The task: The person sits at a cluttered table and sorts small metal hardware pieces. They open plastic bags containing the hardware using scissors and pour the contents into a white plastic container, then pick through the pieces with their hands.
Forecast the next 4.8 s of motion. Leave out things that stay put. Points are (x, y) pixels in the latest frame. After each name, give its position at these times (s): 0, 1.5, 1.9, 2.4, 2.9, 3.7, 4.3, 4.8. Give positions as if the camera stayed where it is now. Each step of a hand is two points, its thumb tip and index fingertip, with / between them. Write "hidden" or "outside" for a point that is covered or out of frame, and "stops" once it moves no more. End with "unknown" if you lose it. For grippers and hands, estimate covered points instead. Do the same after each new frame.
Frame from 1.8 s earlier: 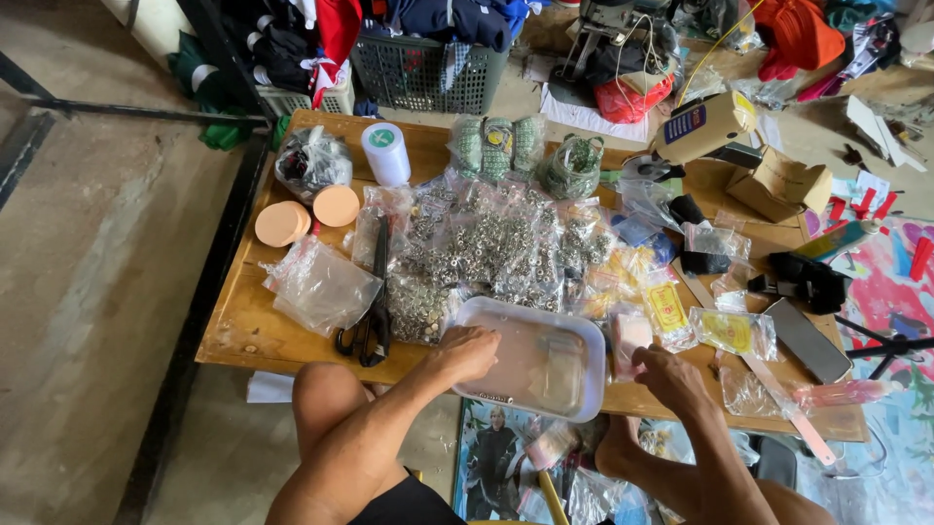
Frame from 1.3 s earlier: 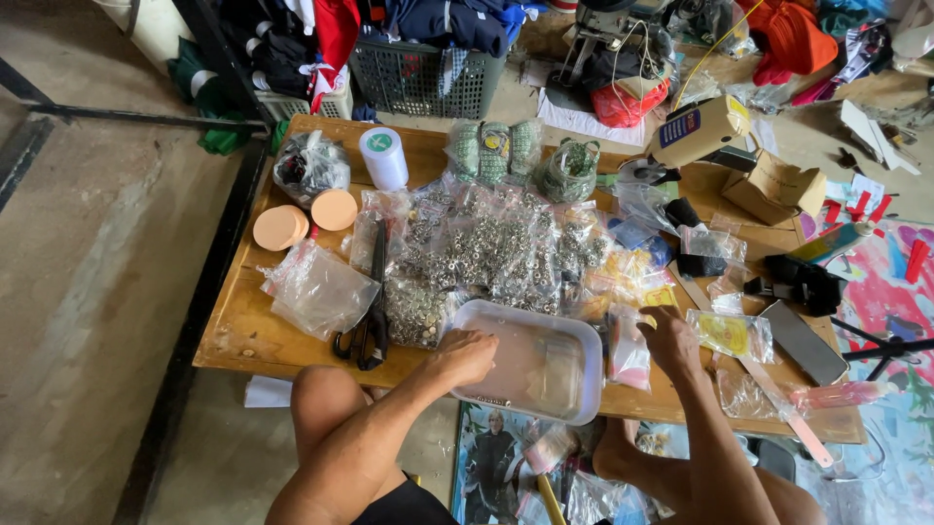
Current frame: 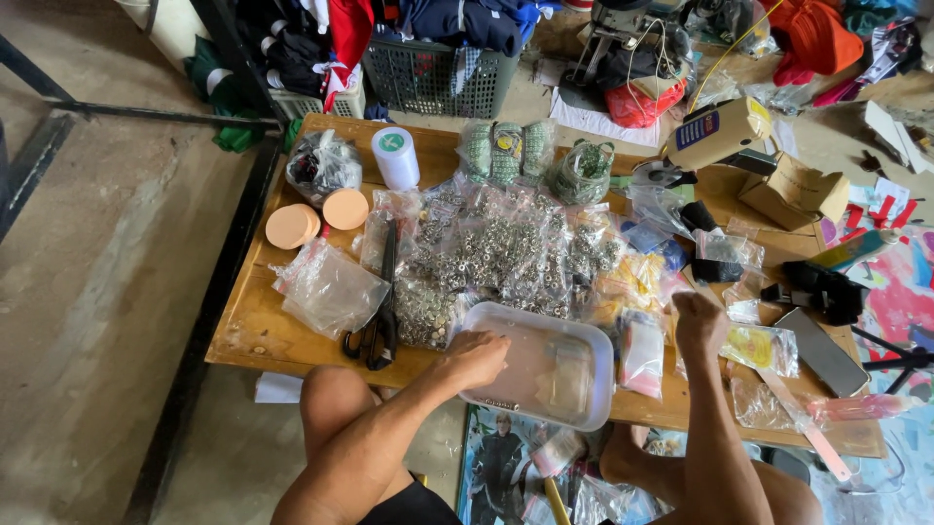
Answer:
left hand: (503, 370)/(496, 362) (529, 343)/(529, 341) stops
right hand: (673, 295)/(675, 298) (531, 350)/(528, 345) (535, 339)/(531, 343) stops

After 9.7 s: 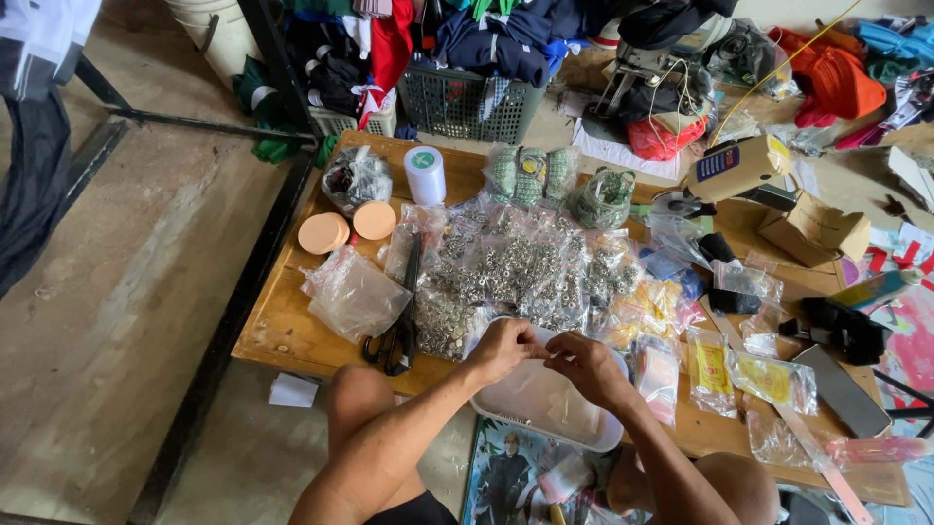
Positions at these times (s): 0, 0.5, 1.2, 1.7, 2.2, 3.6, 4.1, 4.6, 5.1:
small clear zip bag: (543, 351) (541, 351) (542, 344) (543, 341) (544, 341) (516, 337) stops
bunch of small metal pieces: (515, 419) (515, 419) (515, 419) (515, 419) (515, 419) (515, 419) (488, 405) stops
left hand: (553, 355)/(536, 353) (565, 372)/(557, 349) (559, 353)/(548, 350) (563, 366)/(552, 342) (563, 367)/(545, 334) (523, 354)/(504, 352) stops
right hand: (547, 362)/(546, 352) (552, 352)/(552, 348) (547, 357)/(544, 351) (553, 347)/(541, 357) (553, 346)/(550, 361) (515, 394)/(505, 386) (492, 405)/(483, 396) (499, 413)/(488, 412) (498, 416)/(481, 407)

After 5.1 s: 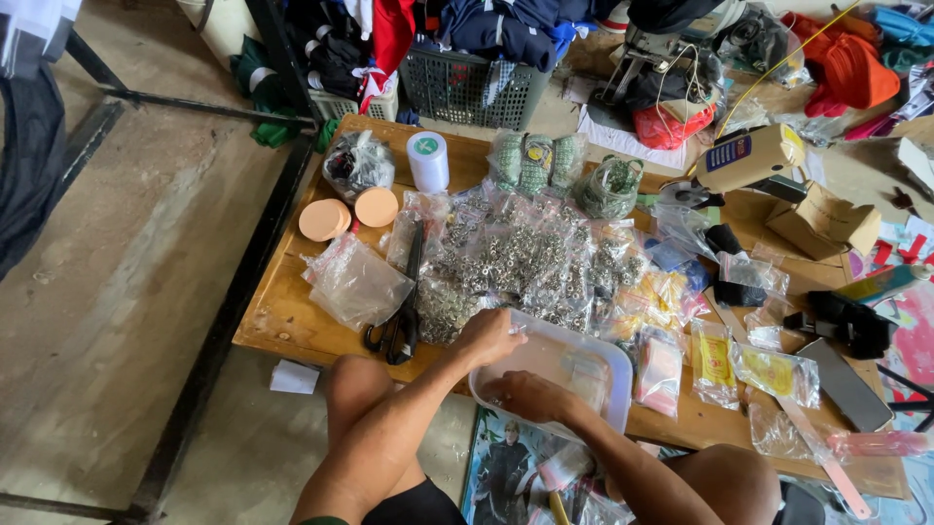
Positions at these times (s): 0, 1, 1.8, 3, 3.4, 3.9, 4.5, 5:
small clear zip bag: (518, 330) (516, 330) (518, 333) (544, 332) (515, 302) stops
bunch of small metal pieces: (495, 398) hidden (507, 401) (556, 317) hidden hidden hidden hidden
left hand: (524, 343)/(508, 344) (522, 345)/(507, 345) (523, 349)/(506, 344) (566, 354)/(555, 320) (536, 308)/(521, 298) (533, 312)/(516, 305) (538, 321)/(524, 306) (538, 318)/(527, 308)
right hand: (500, 406)/(482, 397) (490, 406)/(486, 404) (504, 405)/(505, 404) (563, 327)/(559, 317) (543, 374)/(535, 359) (502, 406)/(491, 402) (519, 395)/(525, 390) (524, 405)/(529, 424)

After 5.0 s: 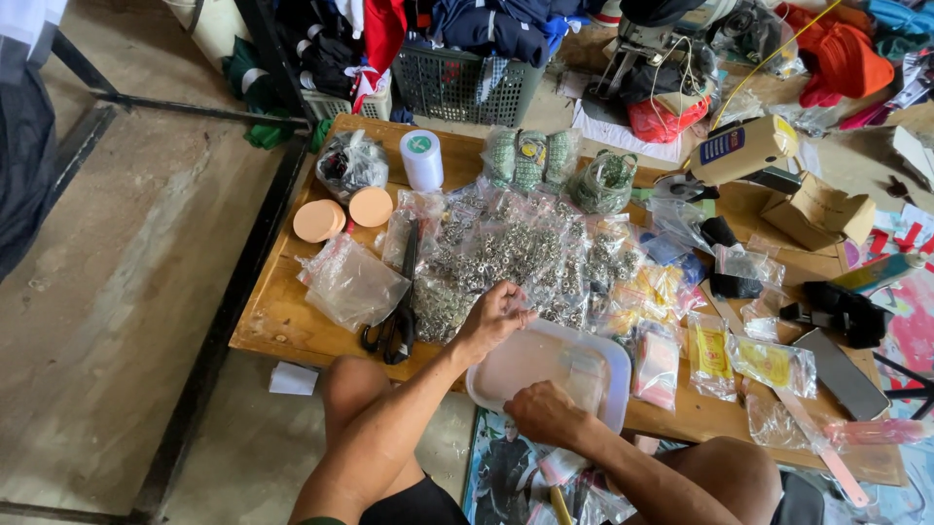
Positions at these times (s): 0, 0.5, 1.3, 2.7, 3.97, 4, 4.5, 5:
small clear zip bag: (517, 303) (518, 307) (531, 325) (537, 337) (536, 334) (536, 333) (542, 315) (543, 331)
left hand: (535, 313)/(524, 303) (536, 316)/(526, 306) (553, 343)/(532, 312) (543, 331)/(542, 332) (530, 300)/(523, 310) (528, 298)/(521, 308) (544, 328)/(534, 331) (541, 338)/(535, 337)
right hand: (523, 401)/(529, 419) (519, 410)/(475, 393) (545, 332)/(544, 334) (547, 333)/(546, 331) (540, 336)/(545, 346) (535, 341)/(542, 349) (547, 332)/(546, 336) (549, 328)/(548, 334)

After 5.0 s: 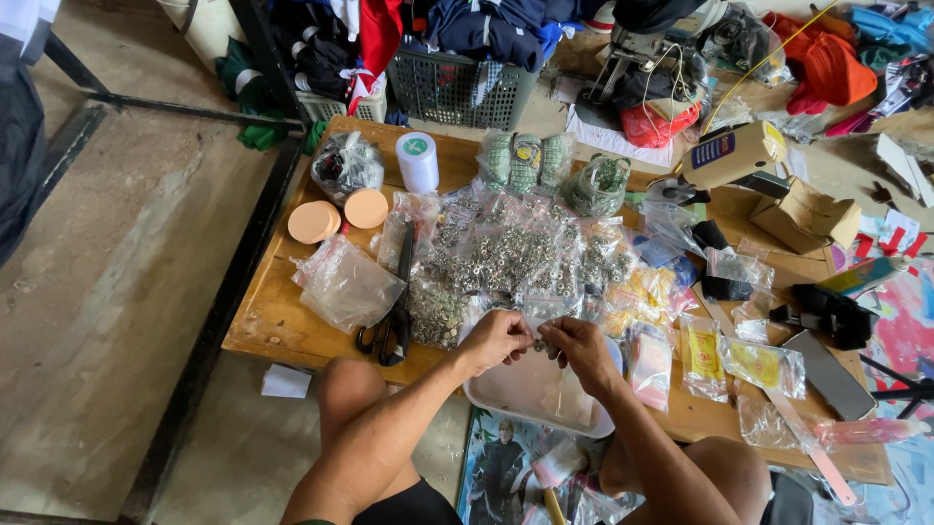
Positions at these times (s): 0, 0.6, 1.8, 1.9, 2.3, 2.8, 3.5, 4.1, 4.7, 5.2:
black scissors: (400, 302) (400, 302) (400, 302) (400, 302) (395, 299) (400, 284) (417, 227) (499, 263) (528, 309) (547, 314)
small clear zip bag: (537, 332) (530, 286) hidden hidden hidden hidden hidden hidden hidden hidden
stack of clear plastic bags: (347, 284) (347, 284) (345, 281) (350, 285) (360, 302) stops
left hand: (536, 340)/(530, 339) (523, 306)/(520, 313) (383, 294)/(358, 261) (386, 305)/(365, 271) (402, 275)/(385, 267) (413, 269)/(396, 265) (416, 214)/(415, 211) (480, 219)/(483, 232) (498, 277)/(496, 291) (443, 365)/(466, 298)
right hand: (543, 330)/(542, 335) (545, 329)/(544, 325) (542, 340)/(538, 335) (542, 342)/(538, 336) (538, 344)/(535, 339) (539, 346)/(535, 342) (540, 347)/(534, 343) (551, 322)/(538, 321) (529, 358)/(532, 358) (538, 346)/(547, 361)

